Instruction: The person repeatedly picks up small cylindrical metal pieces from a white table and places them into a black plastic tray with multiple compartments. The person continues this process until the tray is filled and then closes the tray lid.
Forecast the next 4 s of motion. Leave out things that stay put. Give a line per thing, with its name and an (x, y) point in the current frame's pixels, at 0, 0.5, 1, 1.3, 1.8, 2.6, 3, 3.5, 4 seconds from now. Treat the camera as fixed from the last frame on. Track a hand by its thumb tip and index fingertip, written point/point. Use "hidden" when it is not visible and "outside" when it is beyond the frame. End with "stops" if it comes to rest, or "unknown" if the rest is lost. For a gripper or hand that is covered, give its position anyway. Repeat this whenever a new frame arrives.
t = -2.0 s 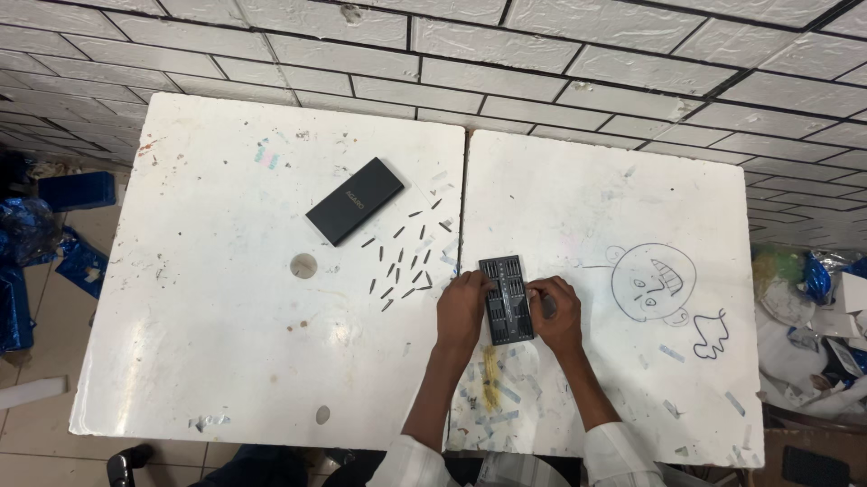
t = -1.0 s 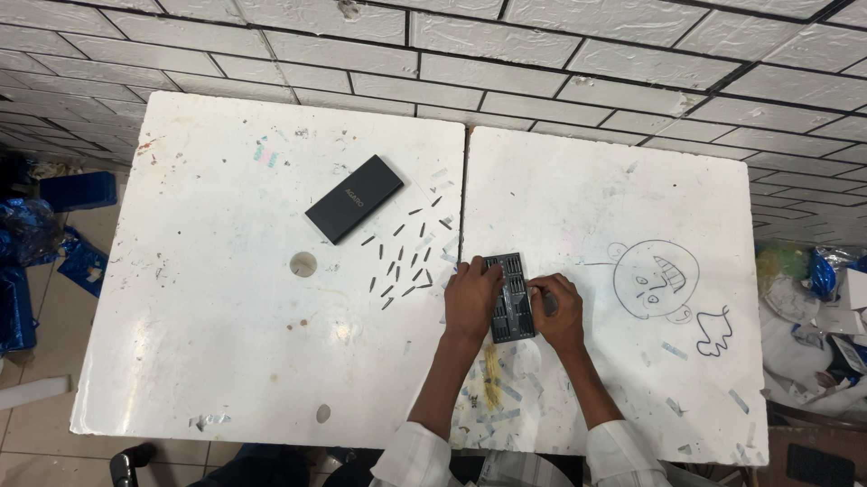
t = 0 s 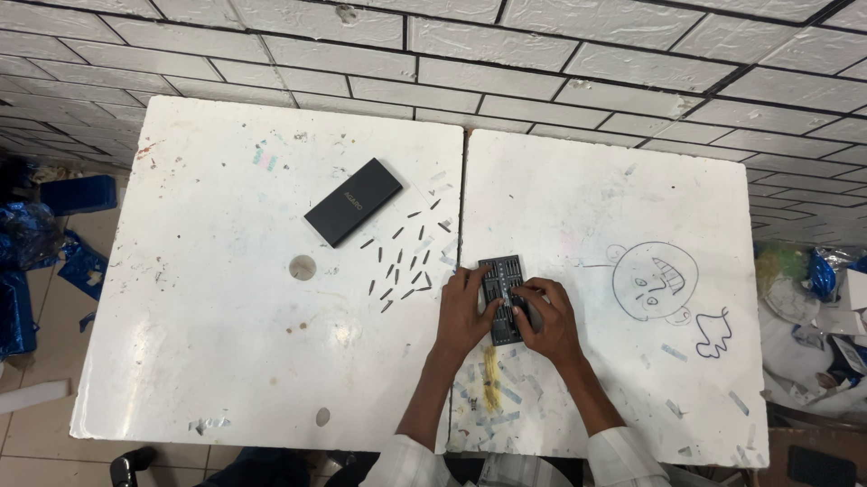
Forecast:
small metal screwdriver bit: (423, 288) (423, 288) (423, 288) hidden hidden (483, 290) (494, 277) hidden hidden
left hand: (501, 302)/(487, 266) (496, 298)/(488, 269) (491, 297)/(487, 272) (450, 299)/(453, 283) (418, 300)/(420, 289) (483, 292)/(483, 289) (481, 292)/(496, 283) (494, 289)/(505, 286) (495, 284)/(499, 282)
right hand: (517, 307)/(516, 289) (517, 309)/(516, 290) (500, 336)/(510, 302) (501, 337)/(509, 307) (503, 331)/(510, 308) stops

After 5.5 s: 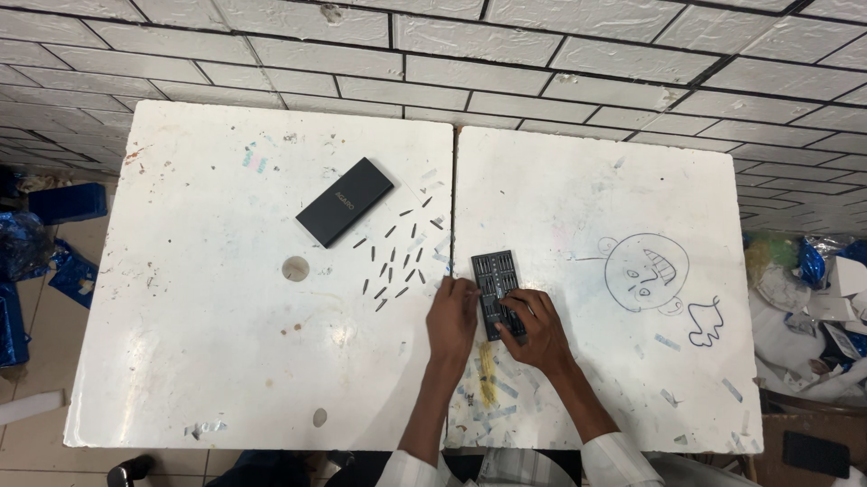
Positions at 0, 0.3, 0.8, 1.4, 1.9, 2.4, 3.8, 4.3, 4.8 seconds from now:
small metal screwdriver bit: (421, 276) (421, 276) (452, 288) (490, 302) (505, 303) (502, 301) hidden hidden hidden
small metal screwdriver bit: (402, 292) (402, 292) (402, 292) (402, 292) (402, 292) (402, 292) (402, 292) (402, 292) (423, 297)
left hand: (474, 293)/(472, 291) (430, 286)/(426, 287) (425, 281)/(421, 285) (495, 298)/(493, 296) (508, 304)/(503, 308) (500, 294)/(496, 297) (487, 285)/(474, 276) (481, 285)/(473, 282) (408, 297)/(405, 290)
right hand: (500, 324)/(505, 300) (500, 325)/(505, 302) (501, 324)/(505, 301) (503, 323)/(510, 297) (516, 313)/(514, 299) (512, 313)/(513, 301) (509, 313)/(515, 291) (501, 317)/(509, 289) (502, 316)/(509, 293)

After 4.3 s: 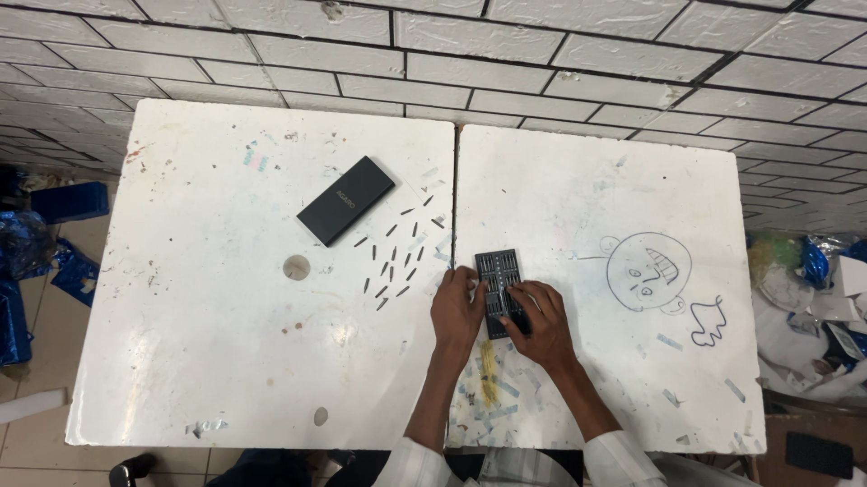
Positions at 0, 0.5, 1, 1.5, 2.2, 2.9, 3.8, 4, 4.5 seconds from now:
small metal screwdriver bit: (402, 291) (424, 296) (444, 300) (464, 305) (496, 306) (492, 280) hidden hidden hidden
left hand: (483, 283)/(475, 280) (410, 295)/(407, 288) (406, 295)/(402, 295) (463, 305)/(467, 306) (487, 301)/(489, 310) (479, 309)/(479, 288) (478, 310)/(480, 289) (478, 309)/(479, 290) (477, 309)/(477, 297)
right hand: (503, 315)/(511, 288) (504, 315)/(511, 291) (510, 312)/(512, 296) (472, 328)/(481, 303) (509, 307)/(509, 297) (496, 282)/(495, 279) (488, 285)/(488, 277) (487, 287)/(488, 275) (489, 326)/(505, 289)

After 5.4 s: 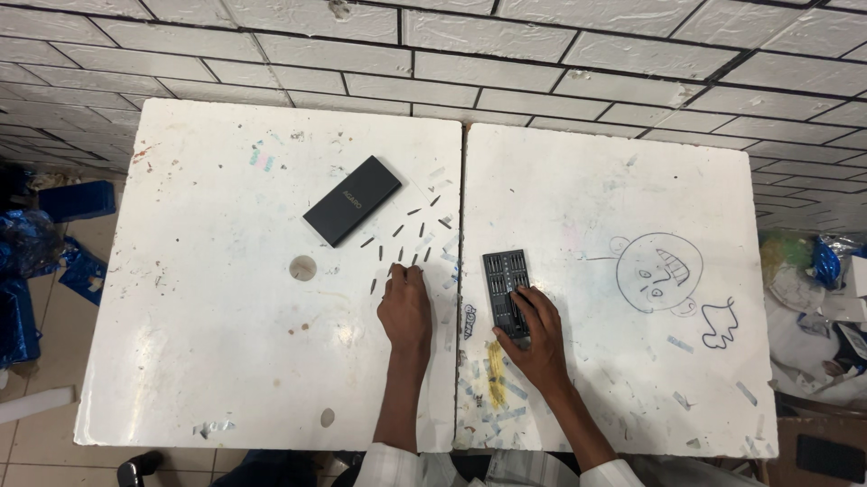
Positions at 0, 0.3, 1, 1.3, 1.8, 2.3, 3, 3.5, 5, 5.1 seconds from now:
black bit tray: (509, 294) (508, 294) (509, 292) (512, 292) (512, 290) (512, 287) (513, 275) stops
small metal screwdriver bit: (427, 254) (427, 254) (427, 254) (427, 254) (427, 254) (427, 254) (427, 254) (427, 254) (454, 273) (468, 279)
left hand: (417, 276)/(415, 279) (433, 287)/(430, 283) (520, 299)/(516, 297) (530, 345)/(512, 292) (525, 339)/(512, 291) (526, 334)/(512, 286) (524, 321)/(515, 278) (465, 306)/(463, 287) (455, 278)/(452, 273) (469, 286)/(467, 280)
right hand: (496, 330)/(515, 294) (500, 325)/(516, 295) (534, 301)/(533, 295) (544, 296)/(545, 291) (541, 295)/(541, 294) (532, 295)/(537, 274) (534, 305)/(538, 288) (514, 313)/(518, 296) (502, 317)/(505, 297) (510, 311)/(508, 297)

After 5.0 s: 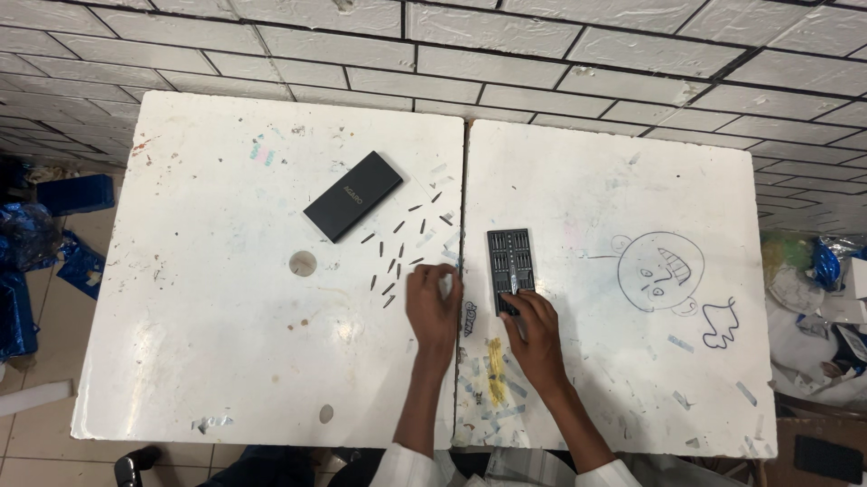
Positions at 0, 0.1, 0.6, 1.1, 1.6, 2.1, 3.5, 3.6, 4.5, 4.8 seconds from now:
small metal screwdriver bit: (454, 272) (468, 278) (516, 296) (537, 283) (524, 275) hidden hidden hidden hidden hidden
small metal screwdriver bit: (416, 261) (416, 261) (416, 261) (416, 261) (416, 261) (416, 261) hidden hidden (505, 295) (517, 288)
left hand: (455, 277)/(453, 272) (469, 285)/(467, 279) (513, 305)/(510, 297) (503, 308)/(504, 299) (503, 311)/(504, 300) (504, 310)/(503, 300) (412, 275)/(417, 272) (419, 270)/(420, 274) (499, 290)/(505, 292) (508, 291)/(510, 295)
right hand: (502, 316)/(506, 297) (511, 311)/(508, 296) (525, 300)/(523, 293) (537, 279)/(539, 278) (525, 280)/(527, 272) (529, 285)/(534, 269) (529, 290)/(533, 278) (529, 290)/(533, 278) (510, 303)/(514, 292) (527, 293)/(526, 287)

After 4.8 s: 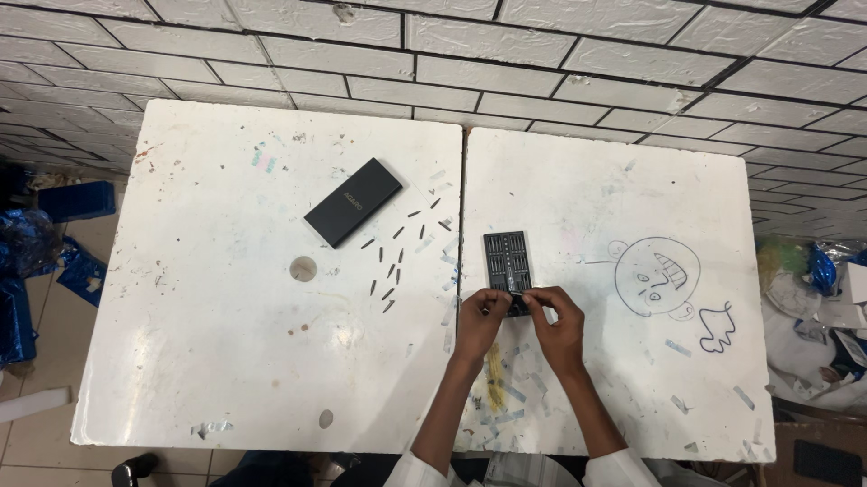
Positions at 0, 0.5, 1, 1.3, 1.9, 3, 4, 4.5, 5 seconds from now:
small metal screwdriver bit: (518, 294) (536, 286) (529, 280) (525, 280) hidden hidden hidden hidden hidden
small metal screwdriver bit: (389, 306) (389, 306) (389, 306) (389, 306) (389, 306) (389, 306) (442, 303) (468, 301) (519, 295)
left hand: (508, 297)/(510, 301) (497, 298)/(497, 294) (498, 306)/(498, 294) (498, 309)/(497, 294) (498, 308)/(498, 295) (499, 308)/(499, 296) (394, 307)/(389, 307) (470, 303)/(467, 302) (518, 289)/(510, 297)
right hand: (528, 298)/(526, 292) (544, 288)/(544, 284) (532, 282)/(533, 279) (528, 280)/(528, 276) (527, 279)/(527, 277) (519, 303)/(530, 278) (514, 302)/(528, 278) (524, 301)/(529, 283) (517, 313)/(528, 289)

